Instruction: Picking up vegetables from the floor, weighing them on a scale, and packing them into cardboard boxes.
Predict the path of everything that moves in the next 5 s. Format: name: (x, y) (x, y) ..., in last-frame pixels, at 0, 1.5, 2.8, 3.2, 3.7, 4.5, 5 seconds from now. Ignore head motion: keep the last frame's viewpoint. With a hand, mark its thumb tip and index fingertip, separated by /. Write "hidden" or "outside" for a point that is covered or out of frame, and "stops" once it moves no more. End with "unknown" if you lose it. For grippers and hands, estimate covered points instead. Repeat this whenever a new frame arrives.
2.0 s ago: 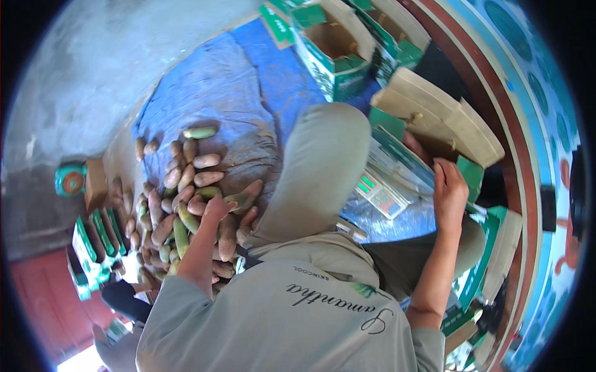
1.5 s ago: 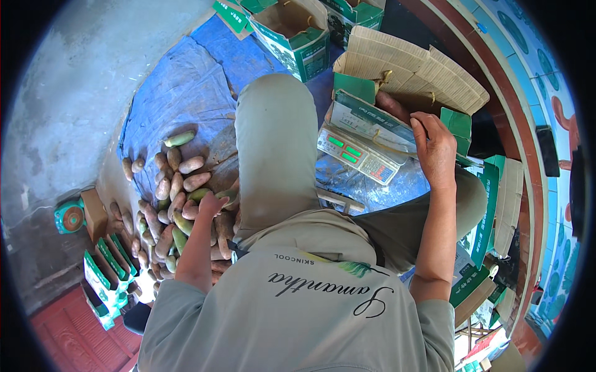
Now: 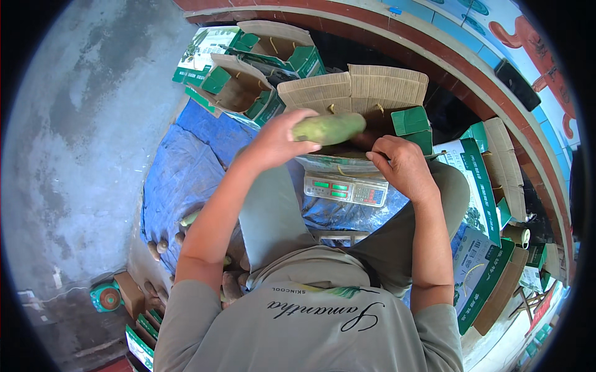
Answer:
green radish: (328, 128) (347, 148) hidden hidden hidden hidden hidden
green and white cardboard box: (354, 126) (344, 140) (348, 118) (358, 123) (389, 141) (439, 292) (439, 292)
left hand: (318, 145)/(317, 114) (254, 271)/(244, 261) (213, 157)/(208, 143) (292, 143)/(292, 131) (330, 148)/(329, 141) (448, 237)/(447, 233) (319, 108)/(321, 109)
right hand: (375, 156)/(382, 155) (383, 141)/(387, 139) (382, 82)/(382, 60) (384, 90)/(384, 87) (438, 139)/(439, 138) (464, 312)/(463, 318) (479, 286)/(481, 287)

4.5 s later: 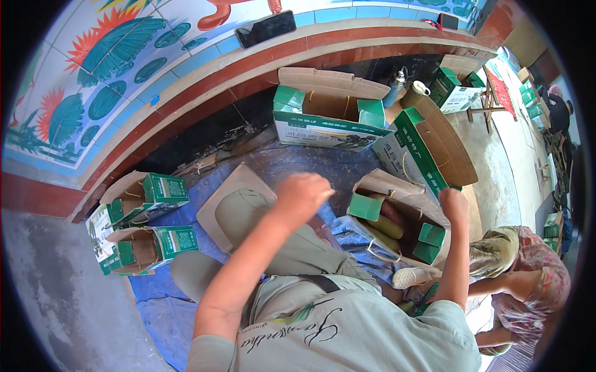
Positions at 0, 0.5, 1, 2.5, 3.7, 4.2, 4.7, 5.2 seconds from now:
green and white cardboard box: (424, 151) (422, 149) (457, 134) (198, 211) (212, 200) (190, 234) stops
green and white cardboard box: (331, 112) (331, 112) (331, 112) (331, 112) (348, 110) (229, 26) (106, 253) (144, 321)
left hand: (331, 193)/(327, 192) (175, 222)/(178, 219) (168, 233)/(173, 230) (151, 246)/(153, 238) (181, 225)/(157, 226) (158, 232)/(135, 230) (178, 266)/(150, 272) (186, 315)/(167, 333)
right hand: (439, 195)/(445, 198) (430, 164)/(433, 162) (489, 128)/(493, 125) (232, 212)/(224, 210) (397, 93)/(397, 87) outside (95, 243)/(99, 235) (140, 333)/(143, 331)

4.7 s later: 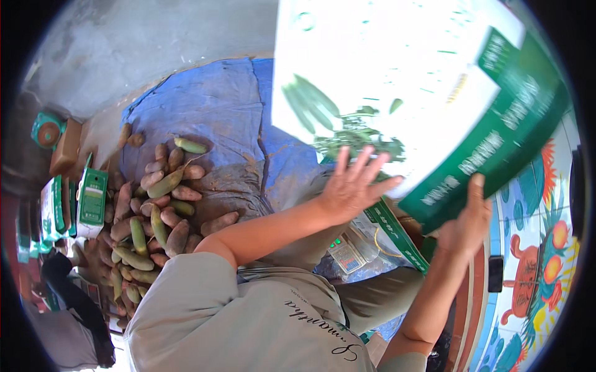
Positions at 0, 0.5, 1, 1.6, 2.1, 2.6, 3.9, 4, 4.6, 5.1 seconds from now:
green and white cardboard box: (400, 232) (400, 232) (400, 232) (403, 209) (403, 215) (411, 224) (399, 211) (396, 213) stops
green and white cardboard box: (410, 107) (286, 97) (300, 106) (292, 114) (295, 111) (303, 114) stops
brownish red radish: hidden hidden hidden hidden hidden hidden hidden hidden (178, 237) (212, 201)
dusty red radish: hidden hidden hidden hidden hidden hidden (175, 240) (175, 241) (191, 257) (191, 257)
left hand: (379, 197)/(400, 181) (296, 168)/(281, 138) (275, 134)/(264, 127) (273, 133)/(275, 135) (279, 145)/(272, 141) (267, 156)/(268, 156) (216, 248)/(207, 242) (204, 255)/(199, 240) (186, 252)/(166, 241) (216, 211)/(202, 208)
right hand: (479, 176)/(472, 168) (309, 111)/(302, 110) (308, 164)/(308, 154) (426, 217)/(427, 210) (431, 231)/(432, 227) (441, 222)/(441, 220) (405, 239)/(402, 232) (404, 239)/(402, 231) (406, 242)/(404, 233) (402, 240)/(398, 232)

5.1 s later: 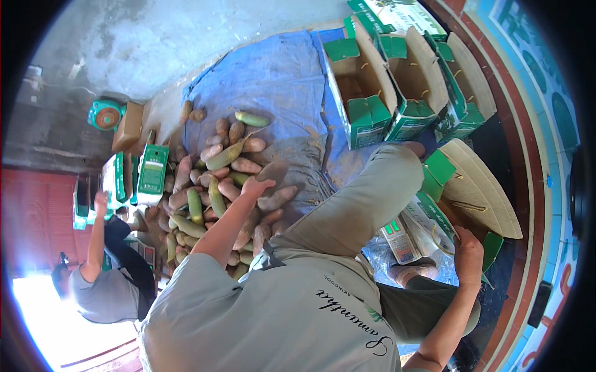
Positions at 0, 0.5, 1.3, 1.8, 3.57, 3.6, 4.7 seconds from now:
green and white cardboard box: (456, 206) (460, 211) (468, 212) (465, 212) (467, 203) stops
brownish red radish: (271, 174) (435, 125) (443, 198) hidden hidden hidden hidden
left hand: (273, 184)/(261, 181) (421, 142)/(414, 112) (435, 208)/(444, 192) (438, 196)/(437, 191) (442, 204)/(441, 203) (442, 203)/(441, 202) (361, 188)/(361, 172)
right hand: (460, 241)/(457, 229) (454, 232)/(452, 228) (454, 229)/(450, 224) (453, 229)/(453, 227) (481, 250)/(477, 248) (479, 251)/(476, 249) (470, 254)/(473, 248)

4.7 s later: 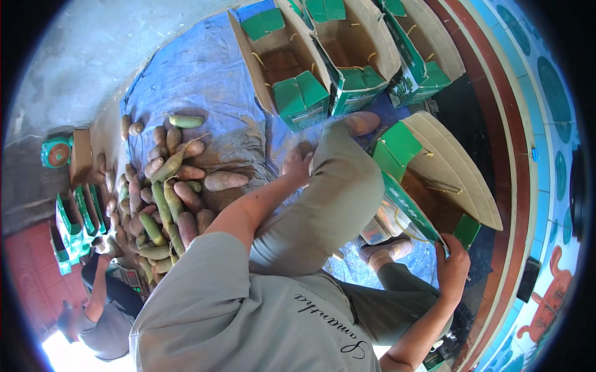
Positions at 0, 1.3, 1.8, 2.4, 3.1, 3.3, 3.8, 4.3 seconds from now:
green and white cardboard box: (430, 186) (426, 184) (426, 185) (428, 184) (429, 196) (430, 199) (434, 201) (438, 195)
brownish red radish: (303, 152) (307, 171) (309, 176) (304, 153) (238, 135) (243, 101) (420, 175) (422, 193)
reddish purple radish: hidden (231, 149) (215, 148) stops
left hand: (312, 170)/(310, 152) (242, 168)/(221, 143) (310, 174)/(316, 150) (292, 182)/(298, 165) (235, 143)/(220, 134) (235, 113)/(232, 106) (423, 182)/(409, 149) (422, 208)/(423, 184)
right hand: (442, 244)/(445, 237) (446, 240)/(451, 229) (446, 240)/(452, 229) (443, 239)/(448, 228) (423, 239)/(420, 233) (420, 238)/(417, 232) (418, 231)/(415, 226) (420, 226)/(418, 224)

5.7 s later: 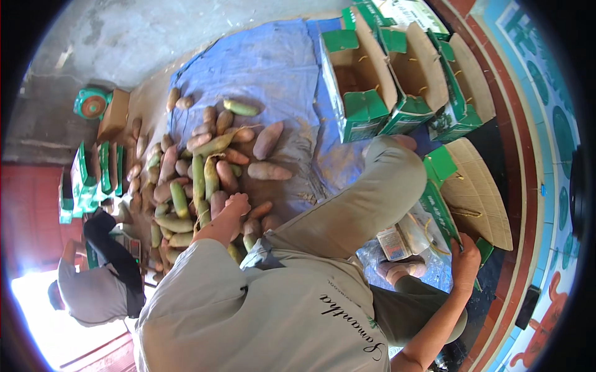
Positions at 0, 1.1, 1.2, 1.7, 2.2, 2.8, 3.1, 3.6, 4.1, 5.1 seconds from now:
green and white cardboard box: (456, 203) (457, 205) (457, 206) (459, 203) (455, 205) (456, 205) (454, 213) (456, 216) (459, 219) (461, 216)
large reddish purple radish: (219, 205) (222, 218) (223, 217) (230, 219) (275, 188) (281, 191) (292, 172) (439, 133) (472, 231) hidden
left hand: (250, 208)/(247, 200) (229, 208)/(219, 193) (231, 209)/(219, 191) (240, 208)/(224, 189) (280, 184)/(266, 160) (284, 196)/(276, 175) (287, 172)/(275, 151) (383, 111)/(369, 74) (458, 217)/(459, 188) (464, 169)/(465, 166)
right hand: (457, 242)/(460, 235) (461, 237)/(465, 231) (462, 237)/(465, 231) (460, 238)/(464, 231) (456, 240)/(459, 235) (452, 241)/(455, 237) (447, 244)/(448, 241) (438, 248)/(437, 241) (438, 248)/(436, 243) (443, 247)/(442, 243)

